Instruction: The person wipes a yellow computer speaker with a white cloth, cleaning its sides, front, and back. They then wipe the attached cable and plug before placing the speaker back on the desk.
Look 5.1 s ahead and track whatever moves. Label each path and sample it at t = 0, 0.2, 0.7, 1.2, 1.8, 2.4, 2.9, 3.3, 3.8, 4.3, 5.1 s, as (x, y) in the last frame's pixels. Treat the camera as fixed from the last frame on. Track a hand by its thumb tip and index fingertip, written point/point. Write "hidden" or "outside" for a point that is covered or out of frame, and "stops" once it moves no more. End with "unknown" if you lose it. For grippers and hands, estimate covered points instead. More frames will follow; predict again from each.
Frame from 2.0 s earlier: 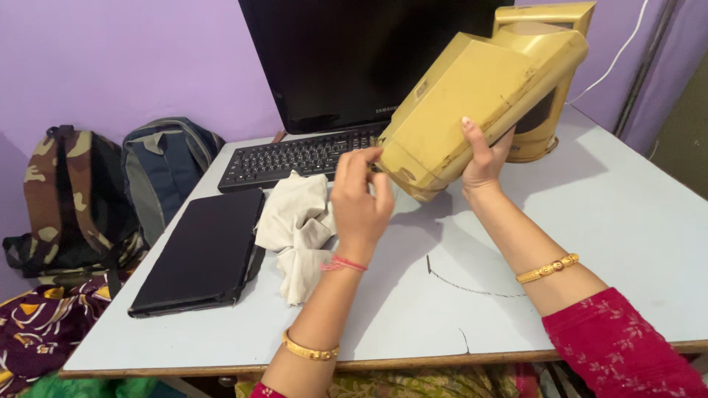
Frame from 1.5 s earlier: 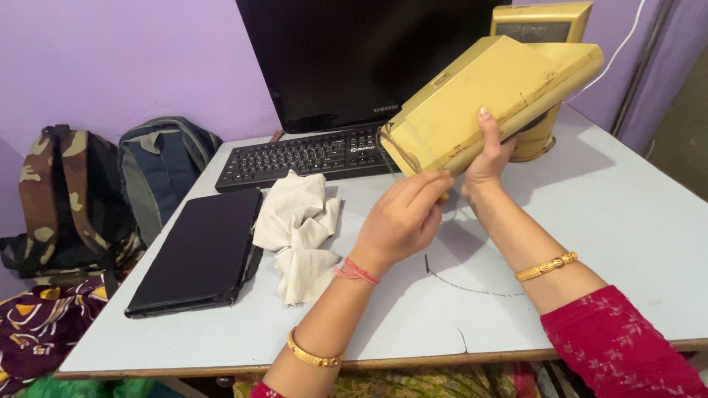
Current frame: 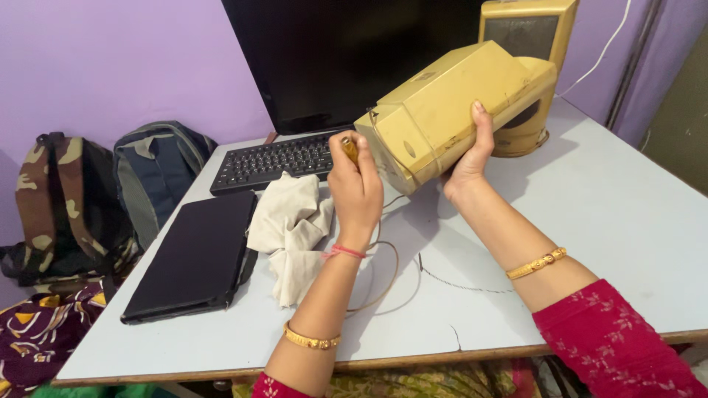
yellow computer speaker: (456, 114) (456, 112) (448, 113) (448, 114) (445, 114) (446, 114) (443, 115) (441, 115) (437, 118) (438, 119) (432, 121)
speaker cable with yellow plug: (393, 254) (396, 271) (396, 263) (416, 246) (362, 195) (348, 186) (344, 187) (350, 201) (348, 206) (349, 200) (344, 172)
left hand: (365, 143)/(364, 141) (385, 170)/(380, 171) (409, 246)/(397, 226) (380, 255)/(386, 248) (359, 198)/(368, 200) (264, 161)/(277, 159) (296, 170)/(287, 173) (291, 181)/(282, 174) (307, 173)/(300, 172) (309, 180)/(297, 177) (313, 157)/(315, 162)
right hand: (479, 104)/(458, 95) (480, 104)/(459, 97) (471, 106)/(451, 97) (470, 106)/(450, 99) (463, 108)/(451, 99) (464, 108)/(449, 97) (459, 110)/(452, 102) (457, 111)/(445, 102) (449, 114)/(442, 105) (452, 114)/(442, 104) (447, 114)/(434, 106)

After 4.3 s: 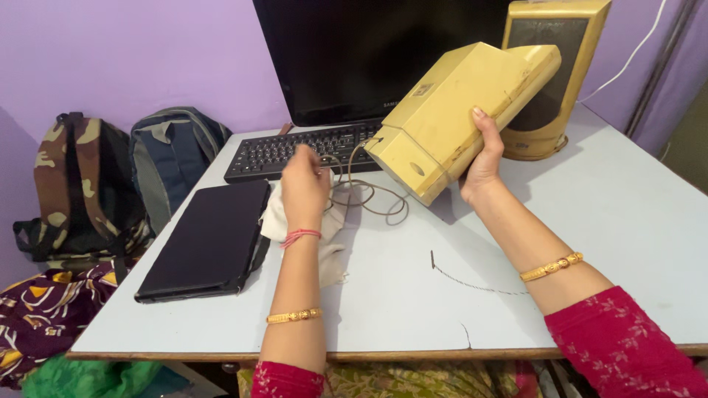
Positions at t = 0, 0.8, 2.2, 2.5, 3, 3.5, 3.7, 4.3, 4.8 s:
yellow computer speaker: (461, 117) (455, 118) (432, 142) (427, 140) (426, 132) (454, 106) (460, 101) (477, 100) (474, 102)
speaker cable with yellow plug: (365, 193) (362, 166) (355, 97) (323, 105) (383, 273) (374, 207) (405, 215) (373, 174) (389, 198)
left hand: (327, 171)/(315, 167) (332, 149)/(333, 154) (318, 55)/(317, 58) (295, 78)/(283, 66) (288, 143)/(301, 138) (342, 163)/(370, 194) (374, 171)/(398, 200) (401, 186)/(356, 200) (384, 159)/(377, 163)
right hand: (477, 112)/(465, 102) (472, 112)/(457, 104) (492, 126)/(439, 103) (483, 129)/(435, 108) (469, 128)/(433, 117) (489, 107)/(463, 91) (480, 108)/(461, 92) (496, 102)/(476, 89) (489, 103)/(470, 91)

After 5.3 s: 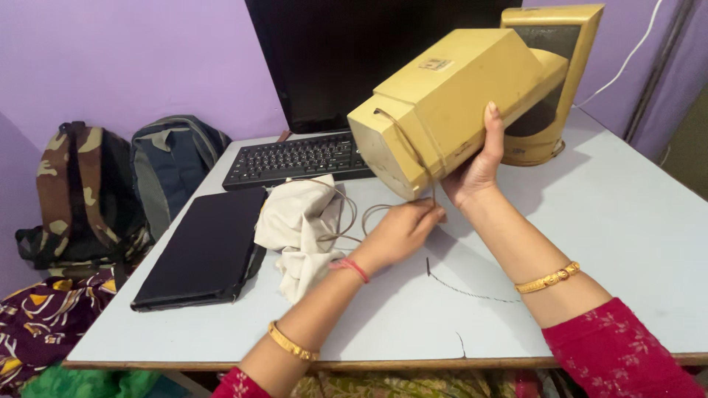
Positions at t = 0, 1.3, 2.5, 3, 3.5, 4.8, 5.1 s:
yellow computer speaker: (454, 108) (458, 116) (454, 120) (462, 108) (466, 109) (422, 139) (452, 123)
speaker cable with yellow plug: (371, 216) (344, 140) (366, 146) (392, 141) (427, 176) (377, 199) (383, 175)
left hand: (440, 212)/(439, 219) (323, 119)/(320, 143) (375, 159)/(349, 145) (417, 163)/(410, 174) (443, 206)/(436, 217) (337, 175)/(320, 186) (348, 173)/(335, 181)
right hand: (497, 106)/(456, 92) (464, 125)/(459, 106) (460, 125)/(454, 109) (464, 120)/(468, 105) (497, 108)/(462, 99) (434, 146)/(431, 117) (451, 130)/(482, 103)

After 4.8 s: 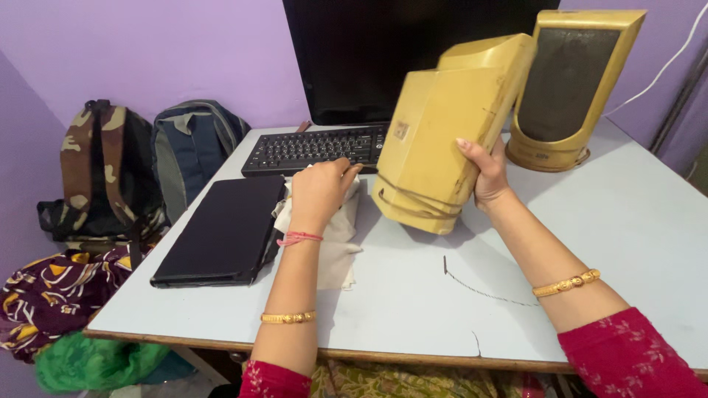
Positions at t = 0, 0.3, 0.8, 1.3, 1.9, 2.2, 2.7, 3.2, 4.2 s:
yellow computer speaker: (450, 135) (480, 121) (503, 112) (506, 114) (508, 112) (514, 109) (505, 108) (505, 111) (484, 117)
speaker cable with yellow plug: (398, 193) (408, 169) (424, 168) (425, 169) (423, 169) (417, 153) (413, 154) (414, 153) (408, 168)
left hand: (360, 167)/(343, 177) (373, 165)/(359, 173) (415, 175)/(410, 146) (425, 196)/(422, 194) (420, 183)/(424, 178) (405, 172)/(408, 167) (405, 176)/(400, 168) (404, 178)/(403, 168) (426, 181)/(404, 173)
right hand: (463, 142)/(460, 114) (481, 127)/(512, 102) (483, 117)/(553, 109) (486, 118)/(559, 111) (484, 120)/(559, 107) (494, 115)/(566, 105) (479, 123)/(558, 105) (480, 122)/(556, 107) (457, 135)/(537, 108)

